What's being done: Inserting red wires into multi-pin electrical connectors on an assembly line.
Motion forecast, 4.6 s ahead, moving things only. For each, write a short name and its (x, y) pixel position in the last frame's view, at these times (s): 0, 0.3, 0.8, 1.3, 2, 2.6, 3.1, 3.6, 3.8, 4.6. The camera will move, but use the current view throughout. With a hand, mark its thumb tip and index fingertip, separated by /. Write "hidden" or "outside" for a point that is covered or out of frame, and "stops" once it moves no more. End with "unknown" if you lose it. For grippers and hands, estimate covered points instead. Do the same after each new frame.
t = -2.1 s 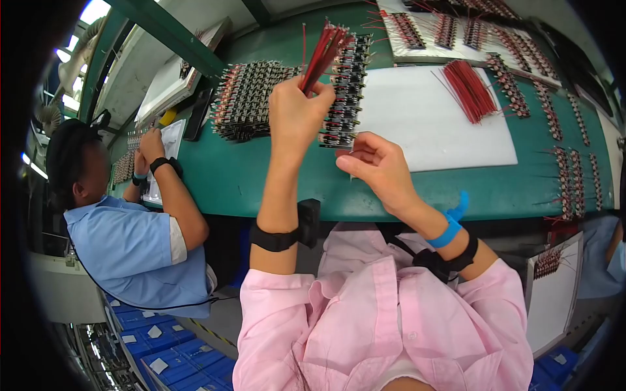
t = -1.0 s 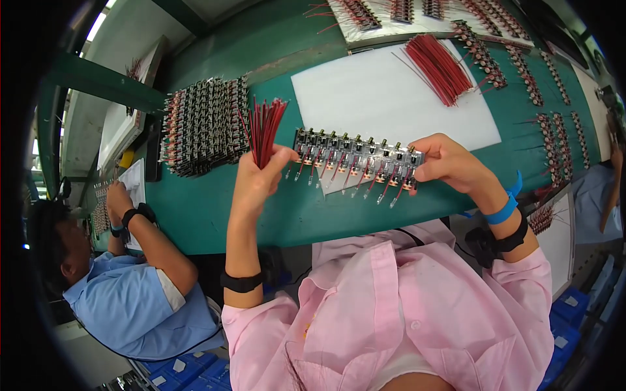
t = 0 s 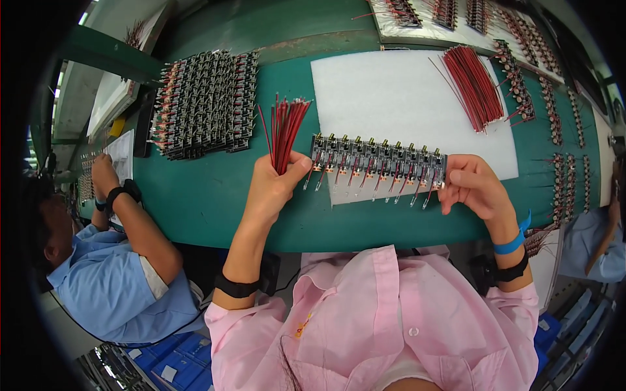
bundle of red wires: (284, 140) (313, 148) (300, 142) (348, 89) (368, 84) (345, 75) (346, 77) (406, 101) (409, 103) (417, 110)
single red wire: hidden hidden hidden hidden (423, 75) (418, 90) (439, 92) (435, 90) (435, 93) (455, 86)
left hand: (309, 161)/(306, 167) (324, 168)/(319, 174) (312, 160)/(307, 169) (370, 81)/(400, 92) (385, 101)/(392, 115) (372, 99)/(375, 110) (375, 96)/(379, 114) (408, 138)/(405, 144) (409, 142)/(403, 148) (403, 146)/(396, 148)
right hand: (453, 178)/(438, 175) (458, 177)/(447, 164) (474, 178)/(466, 164) (385, 128)/(387, 137) (413, 111)/(410, 127) (408, 124)/(405, 139) (424, 117)/(424, 128) (421, 123)/(422, 133) (420, 128)/(422, 138) (416, 139)/(418, 137)

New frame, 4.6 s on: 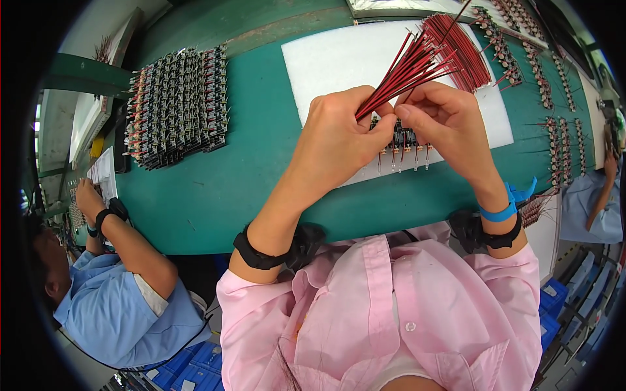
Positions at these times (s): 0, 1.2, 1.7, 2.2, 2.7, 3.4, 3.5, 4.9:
bundle of red wires: (399, 78) (273, 62) (251, 72) hidden hidden (352, 58) (355, 56) (345, 55)
single red wire: (438, 47) (474, 81) (453, 69) (458, 72) (457, 75) (448, 165) stops
left hand: (389, 119)/(380, 122) (315, 77)/(295, 115) (288, 79)/(270, 126) unknown
right hand: (401, 109)/(403, 107) (452, 114)/(457, 116) (431, 112)/(436, 116) (434, 114)/(438, 115) (436, 115)/(437, 115) (430, 99)/(417, 90) (425, 99)/(412, 90) (404, 77)/(407, 86)

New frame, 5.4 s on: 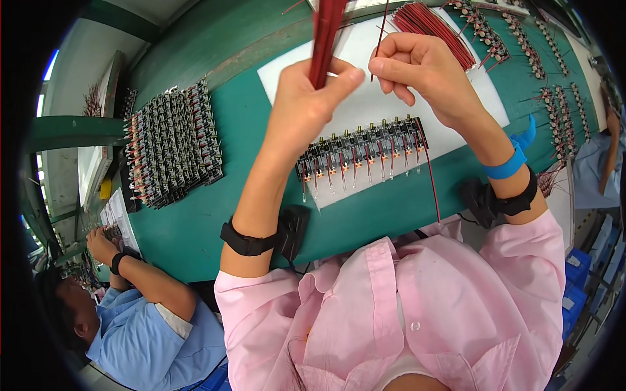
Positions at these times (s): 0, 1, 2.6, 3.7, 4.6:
bundle of red wires: (326, 39) (300, 49) (236, 62) (262, 24) (591, 189)
single red wire: (380, 34) (401, 56) (409, 68) hidden hidden
left hand: (354, 65)/(348, 82) (335, 71)/(327, 88) (266, 56)/(258, 104) (307, 40)/(323, 93) (532, 222)/(469, 228)
right hand: (373, 66)/(380, 74) (400, 100)/(403, 100) (406, 117)/(409, 113) (398, 89)/(384, 80) (573, 183)/(490, 214)

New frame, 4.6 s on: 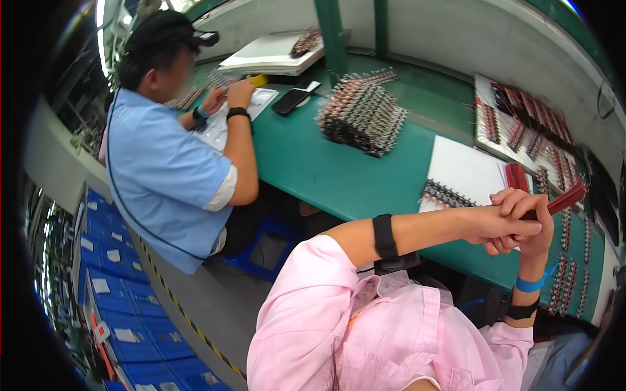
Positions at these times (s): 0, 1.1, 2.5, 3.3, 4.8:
bundle of red wires: (560, 201) (557, 210) (547, 185) (542, 189) (456, 125)
circuit board strip with LEDs: (377, 77) (386, 84) (366, 64) (297, 173) (315, 164)
left hand: (538, 228)/(508, 233) (378, 83)/(375, 72) (362, 56)/(352, 51) (289, 170)/(283, 166) (452, 100)/(461, 127)
right hand: (551, 192)/(524, 199) (543, 195)/(530, 205) (527, 179)/(518, 189) (524, 182)/(515, 194) (492, 129)/(468, 136)

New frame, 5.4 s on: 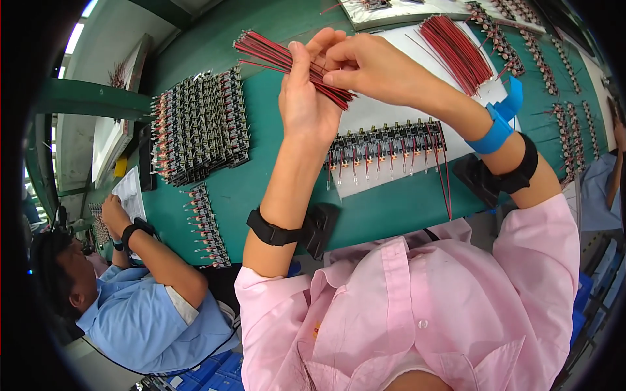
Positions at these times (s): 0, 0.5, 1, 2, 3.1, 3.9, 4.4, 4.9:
bundle of red wires: (293, 68) (326, 49) (342, 57) (375, 74) (336, 65) (336, 65) (336, 66) (354, 69)
single red wire: hidden (390, 39) (390, 51) (398, 71) (412, 75) (417, 76) (420, 87) (424, 108)
left hand: (283, 44)/(330, 36) (350, 68)/(357, 83) (380, 83)/(376, 92) (381, 104)/(377, 99) (361, 76)/(344, 99) unknown
right hand: (334, 78)/(335, 79) (380, 64)/(380, 74) (380, 67)/(388, 80) (390, 95)/(385, 86) (417, 121)/(421, 117) (417, 121)/(417, 117) (416, 122)/(415, 118) (419, 126)/(418, 120)

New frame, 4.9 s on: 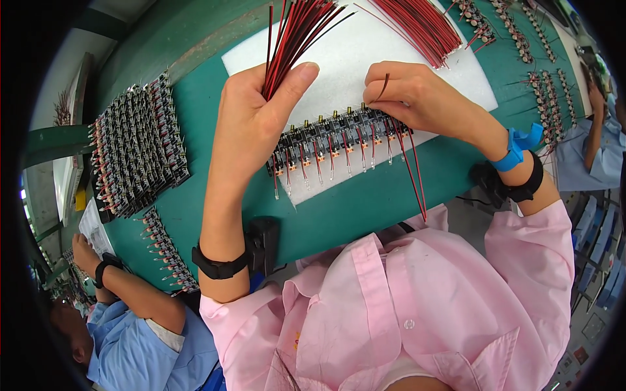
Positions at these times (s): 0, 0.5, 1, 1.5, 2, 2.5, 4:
bundle of red wires: (289, 49) (232, 60) (250, 43) (250, 46) (283, 24) (300, 43) (288, 47)
single red wire: (384, 86) (408, 172) (405, 163) stops
single red wire: hidden hidden hidden (255, 11) outside (326, 29) (345, 53)
left hand: (313, 67)/(282, 107) (247, 42)/(269, 60) (255, 19)/(297, 13) (265, 20)/(304, 21) (318, 46)/(317, 62) (328, 64)/(317, 72) (329, 66)/(311, 79)
right hand: (379, 107)/(377, 100) (399, 112)/(388, 110) (292, 56)/(303, 61) (301, 44)/(318, 57) (321, 30)/(330, 42) (332, 53)/(342, 59) (361, 101)/(367, 95)

